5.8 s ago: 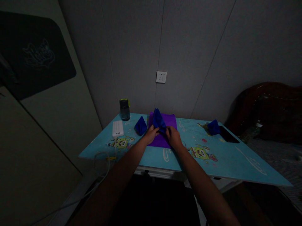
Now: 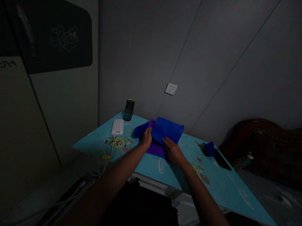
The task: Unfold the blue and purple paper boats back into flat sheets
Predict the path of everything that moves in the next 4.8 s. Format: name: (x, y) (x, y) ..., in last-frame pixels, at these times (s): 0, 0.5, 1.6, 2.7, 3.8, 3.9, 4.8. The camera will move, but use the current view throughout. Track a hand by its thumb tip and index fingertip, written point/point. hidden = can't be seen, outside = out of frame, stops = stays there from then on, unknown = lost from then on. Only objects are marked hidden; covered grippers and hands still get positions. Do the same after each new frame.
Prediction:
blue paper boat: (167, 132) (170, 138) (175, 126) (180, 134) (186, 132) (187, 132) (204, 128)
purple paper sheets: (157, 148) (157, 148) (157, 148) (148, 143) (172, 135) (157, 127) (166, 154)
left hand: (151, 128)/(154, 130) (165, 134)/(168, 132) (167, 136)/(167, 133) (169, 131)/(171, 126) (160, 132)/(152, 122) (160, 130)/(152, 120) (168, 122)/(167, 122)
right hand: (168, 147)/(163, 139) (165, 156)/(160, 149) (152, 154)/(149, 144) (175, 144)/(174, 141) (180, 140)/(181, 135) (180, 140)/(182, 135) (193, 131)/(191, 130)

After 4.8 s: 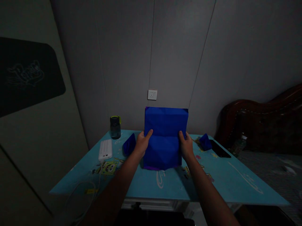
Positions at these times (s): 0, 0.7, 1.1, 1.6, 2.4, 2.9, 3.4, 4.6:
blue paper boat: (164, 137) (159, 149) (159, 152) (158, 153) (153, 157) stops
blue paper boat: (205, 142) (205, 142) (205, 142) (205, 142) (204, 141) (181, 129) (155, 141) (154, 136)
purple paper sheets: (153, 168) (160, 171) (159, 170) (156, 173) stops
left hand: (153, 130)/(153, 130) (152, 141)/(150, 138) (159, 149)/(159, 141) (161, 154)/(161, 148) (161, 152)/(161, 148) (160, 153)/(161, 149) (159, 152)/(159, 148) (153, 142)/(149, 135)
right hand: (179, 131)/(178, 130) (170, 144)/(175, 137) (164, 149)/(165, 142) (160, 156)/(161, 149) (201, 147)/(205, 145) (181, 135)/(182, 134) (165, 142)/(167, 142) (157, 150)/(154, 147)

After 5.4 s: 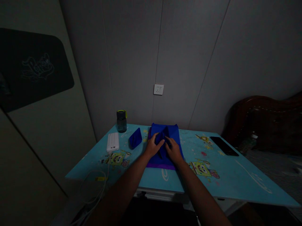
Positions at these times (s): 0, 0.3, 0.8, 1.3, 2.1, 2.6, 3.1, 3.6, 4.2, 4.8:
left hand: (163, 141)/(160, 133) (161, 139)/(161, 134) (156, 134)/(159, 134) (155, 134)/(159, 133) (164, 139)/(164, 135) (161, 137)/(162, 135) (160, 136)/(161, 135) (164, 140)/(163, 136) (157, 134)/(162, 138) (156, 133)/(159, 134)
right hand: (166, 143)/(164, 136) (167, 142)/(165, 136) (170, 139)/(169, 134) (170, 140)/(170, 138) (168, 140)/(172, 140) (171, 141)/(170, 138) (168, 140)/(168, 139) (165, 143)/(166, 138) (171, 139)/(173, 132) (171, 139)/(171, 135)

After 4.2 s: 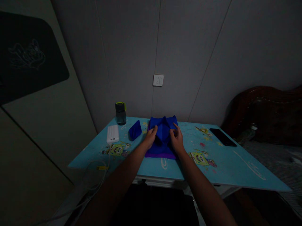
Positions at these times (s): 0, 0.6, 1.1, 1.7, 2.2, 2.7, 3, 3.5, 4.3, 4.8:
blue paper boat: (163, 131) (162, 130) (168, 130) (169, 128) (169, 127) (168, 128) (169, 129) (168, 128) stops
left hand: (157, 126)/(162, 130) (156, 125)/(159, 126) (170, 144)/(168, 134) (163, 133)/(164, 134) (158, 129)/(159, 129) (157, 128)/(157, 129) (161, 132)/(166, 127) (160, 130)/(160, 129) (160, 128)/(157, 132) (160, 130)/(159, 127)
right hand: (171, 130)/(173, 124) (171, 130)/(170, 127) (176, 130)/(175, 128) (175, 129)/(176, 129) (175, 130)/(175, 129) (174, 132)/(179, 126) (174, 133)/(178, 126) (174, 129)/(178, 123) (178, 129)/(177, 123) (177, 128)/(176, 122)

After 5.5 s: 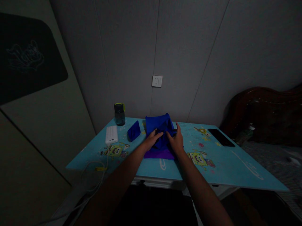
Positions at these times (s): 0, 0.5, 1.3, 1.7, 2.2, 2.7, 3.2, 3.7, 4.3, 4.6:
blue paper boat: (166, 131) (165, 132) (162, 131) (162, 128) (163, 127) (163, 127) (163, 126) (166, 127) (162, 126) (164, 119)
left hand: (163, 133)/(164, 128) (164, 132)/(164, 128) (156, 126)/(161, 127) (151, 126)/(154, 125) (155, 129)/(158, 130) (160, 129)/(161, 129) (159, 129)/(160, 129) (163, 133)/(165, 132) (153, 113)/(161, 116) (147, 105)/(163, 110)
right hand: (167, 132)/(176, 123) (167, 133)/(174, 122) (173, 133)/(168, 131) (172, 129)/(171, 127) (170, 131)/(169, 127) (168, 130)/(165, 126) (169, 130)/(166, 128) (167, 134)/(166, 133) (164, 134)/(165, 143) (176, 130)/(161, 139)

